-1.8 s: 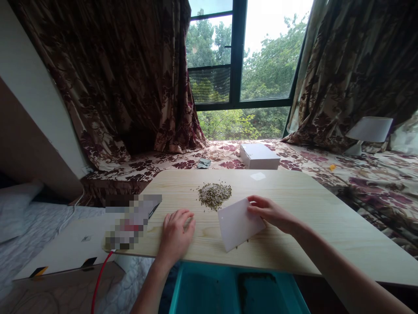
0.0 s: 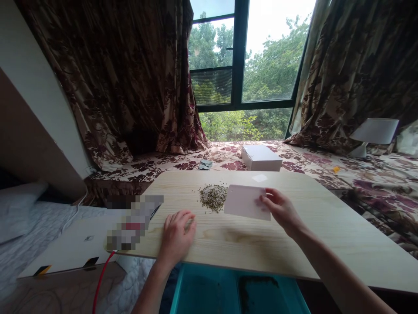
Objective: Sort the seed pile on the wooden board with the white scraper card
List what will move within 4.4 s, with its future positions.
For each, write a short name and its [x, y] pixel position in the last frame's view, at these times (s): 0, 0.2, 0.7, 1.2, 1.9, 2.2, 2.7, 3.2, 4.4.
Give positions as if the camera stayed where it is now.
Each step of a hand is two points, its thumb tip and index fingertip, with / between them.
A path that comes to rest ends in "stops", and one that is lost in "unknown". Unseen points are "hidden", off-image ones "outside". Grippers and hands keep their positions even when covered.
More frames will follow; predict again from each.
white scraper card: [248, 201] [241, 198] [241, 200] [240, 202] [239, 204] [241, 202] [240, 204] [236, 202] [223, 204]
right hand: [258, 193]/[258, 191] [250, 190]/[252, 188] [252, 194]/[252, 190] [251, 196]/[252, 192] [251, 197]/[251, 193] [252, 196]/[253, 192] [252, 197]/[252, 193] [247, 193]/[248, 191] [231, 193]/[230, 190]

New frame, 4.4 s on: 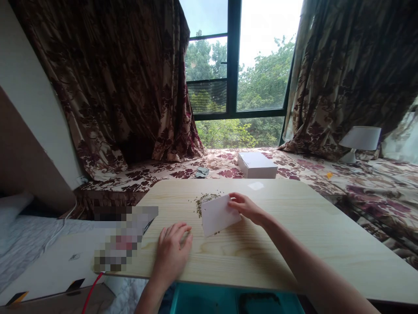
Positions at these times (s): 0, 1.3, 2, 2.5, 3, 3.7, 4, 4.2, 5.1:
white scraper card: [220, 215] [243, 206] [234, 212] [242, 209] [240, 210] [239, 212] [243, 208] [242, 209] [240, 210]
right hand: [228, 202]/[226, 200] [252, 198]/[254, 195] [246, 205]/[247, 201] [253, 201]/[255, 198] stops

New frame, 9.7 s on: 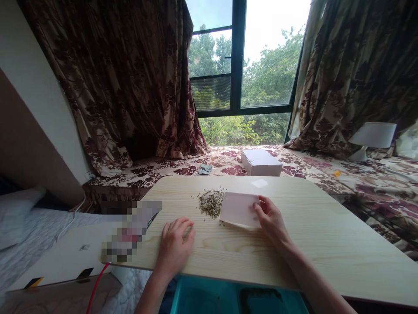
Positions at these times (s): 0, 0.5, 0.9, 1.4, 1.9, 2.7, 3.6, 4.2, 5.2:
white scraper card: [241, 210] [243, 211] [240, 212] [241, 210] [238, 210] [232, 208] [241, 224] [244, 227] [261, 220]
right hand: [252, 202]/[254, 198] [256, 203]/[255, 198] [253, 203]/[254, 198] [252, 202]/[254, 198] [248, 201]/[249, 198] [241, 197]/[241, 193] [246, 208]/[243, 205] [251, 208]/[250, 206] [271, 211]/[265, 208]

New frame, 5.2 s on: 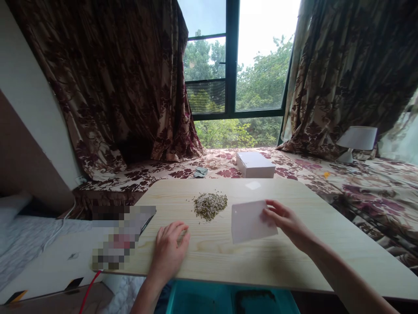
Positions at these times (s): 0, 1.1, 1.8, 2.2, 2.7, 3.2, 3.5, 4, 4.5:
white scraper card: [253, 221] [230, 210] [232, 211] [233, 212] [231, 214] [232, 211] [232, 212] [226, 212] [222, 212]
right hand: [261, 212]/[257, 209] [241, 200]/[242, 197] [244, 203]/[245, 199] [245, 204]/[245, 199] [243, 205]/[243, 200] [244, 205]/[244, 200] [243, 204]/[244, 199] [236, 203]/[238, 200] [232, 203]/[231, 200]

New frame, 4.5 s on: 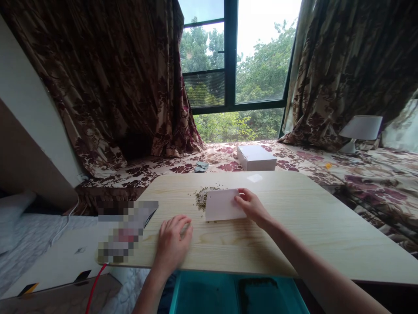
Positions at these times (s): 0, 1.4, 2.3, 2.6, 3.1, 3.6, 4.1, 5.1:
white scraper card: [225, 205] [244, 246] [234, 202] stops
right hand: [235, 196]/[234, 193] [247, 219]/[241, 217] [243, 195]/[243, 192] stops

